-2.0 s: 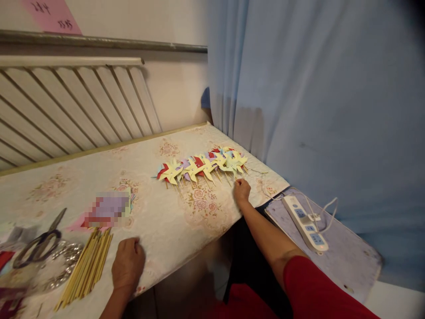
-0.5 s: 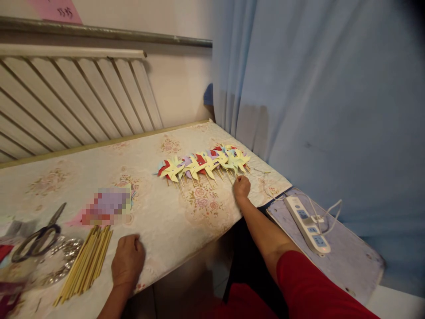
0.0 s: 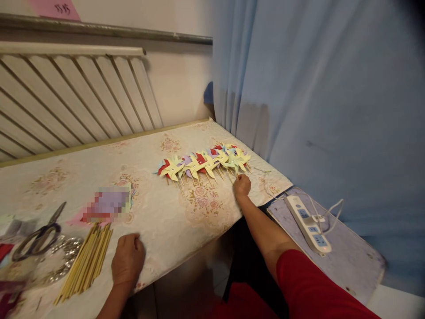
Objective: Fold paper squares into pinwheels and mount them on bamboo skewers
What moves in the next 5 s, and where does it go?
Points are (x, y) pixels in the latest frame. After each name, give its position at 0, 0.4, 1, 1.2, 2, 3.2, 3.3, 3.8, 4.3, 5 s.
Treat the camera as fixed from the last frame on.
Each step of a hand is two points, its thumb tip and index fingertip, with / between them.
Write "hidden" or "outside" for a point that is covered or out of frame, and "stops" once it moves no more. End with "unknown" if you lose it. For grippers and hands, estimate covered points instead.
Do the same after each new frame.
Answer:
left hand: (137, 238)/(139, 236) (137, 238)/(139, 236) (137, 239)/(139, 236) (137, 240)/(139, 236) (136, 247)/(140, 243) stops
right hand: (240, 179)/(237, 178) (239, 178)/(237, 177) (240, 181)/(238, 179) (241, 184)/(239, 184) (225, 200)/(224, 201) stops

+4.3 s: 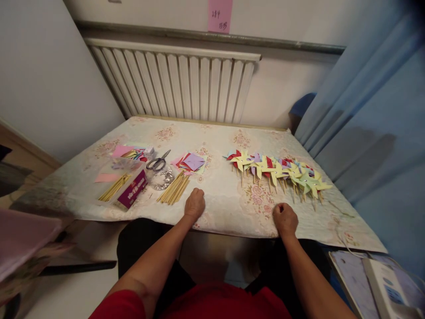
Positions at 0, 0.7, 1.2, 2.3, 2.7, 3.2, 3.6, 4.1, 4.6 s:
lavender paper square: (194, 161) (194, 161) (194, 161) (194, 161) (194, 161) (191, 160) (192, 159) (208, 155) (206, 166)
right hand: (279, 207)/(278, 208) (279, 207)/(278, 209) (279, 207)/(278, 209) (252, 193)/(253, 195) (202, 167)/(202, 166) (185, 165)/(189, 163) (189, 164)/(191, 163) (209, 156)/(208, 157) (207, 167)/(211, 170)

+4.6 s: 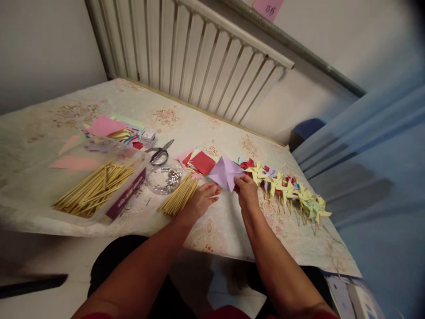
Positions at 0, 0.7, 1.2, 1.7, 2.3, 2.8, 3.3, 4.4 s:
lavender paper square: (225, 173) (214, 182) (216, 184) (216, 188) (219, 191) (221, 191) (219, 188) (218, 186)
left hand: (217, 186)/(216, 186) (215, 185)/(213, 176) unknown
right hand: (235, 178)/(238, 181) (221, 189)/(221, 188) (226, 187)/(225, 187) (224, 190)/(225, 193) (223, 191)/(223, 192) (226, 191)/(227, 192) (230, 198)/(230, 199) (222, 201)/(220, 200)

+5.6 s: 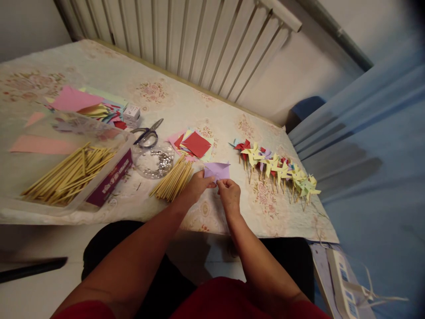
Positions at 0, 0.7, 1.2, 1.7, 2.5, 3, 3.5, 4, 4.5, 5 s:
lavender paper square: (216, 172) (217, 174) (220, 180) (221, 182) (216, 175) stops
right hand: (219, 180)/(218, 186) (219, 181)/(218, 186) (226, 179)/(224, 180) (219, 181)/(220, 177) (219, 175)/(220, 173) (216, 176)/(218, 173) (230, 184)/(229, 185) (219, 190)/(216, 184) (218, 181)/(217, 186) (219, 182)/(218, 187)

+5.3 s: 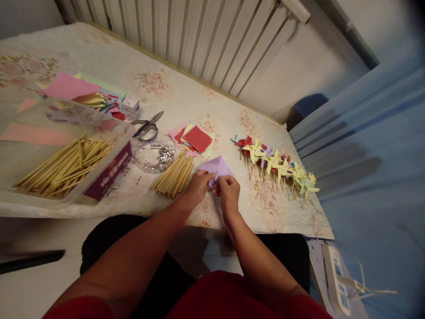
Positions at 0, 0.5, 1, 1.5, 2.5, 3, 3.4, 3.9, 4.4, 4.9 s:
lavender paper square: (215, 170) (215, 171) (217, 171) (223, 179) (228, 173) (219, 169) stops
left hand: (220, 174)/(215, 177) (219, 174)/(215, 176) (218, 175)/(216, 175) (221, 182)/(222, 180) (216, 166)/(220, 169) (219, 170)/(218, 173) (219, 171)/(218, 171) (218, 170)/(217, 172) (217, 171)/(212, 174) (217, 172)/(215, 174)

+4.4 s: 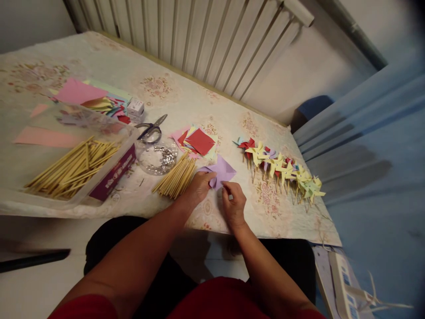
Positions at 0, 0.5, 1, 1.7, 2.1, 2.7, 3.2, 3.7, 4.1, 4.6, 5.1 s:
lavender paper square: (218, 173) (219, 173) (219, 173) (219, 174) (219, 174) (224, 179) (225, 185) (225, 186) (229, 176) (223, 176) (221, 176)
left hand: (219, 173)/(214, 177) (219, 175)/(217, 176) (221, 176)/(220, 177) (220, 177)/(219, 179) (221, 176)/(219, 179) (224, 181)/(226, 180) (224, 189)/(227, 187) (226, 188)/(225, 187) (220, 170)/(224, 173) (223, 177)/(224, 177) (222, 177)/(222, 177)
right hand: (226, 190)/(221, 184) (223, 182)/(221, 182) (224, 178)/(223, 183) (223, 179)/(222, 183) (222, 178)/(222, 183) (235, 175)/(234, 178) (226, 186)/(226, 184) (226, 187)/(227, 187) (231, 177)/(232, 175) (225, 176)/(225, 176) (222, 176)/(222, 176)

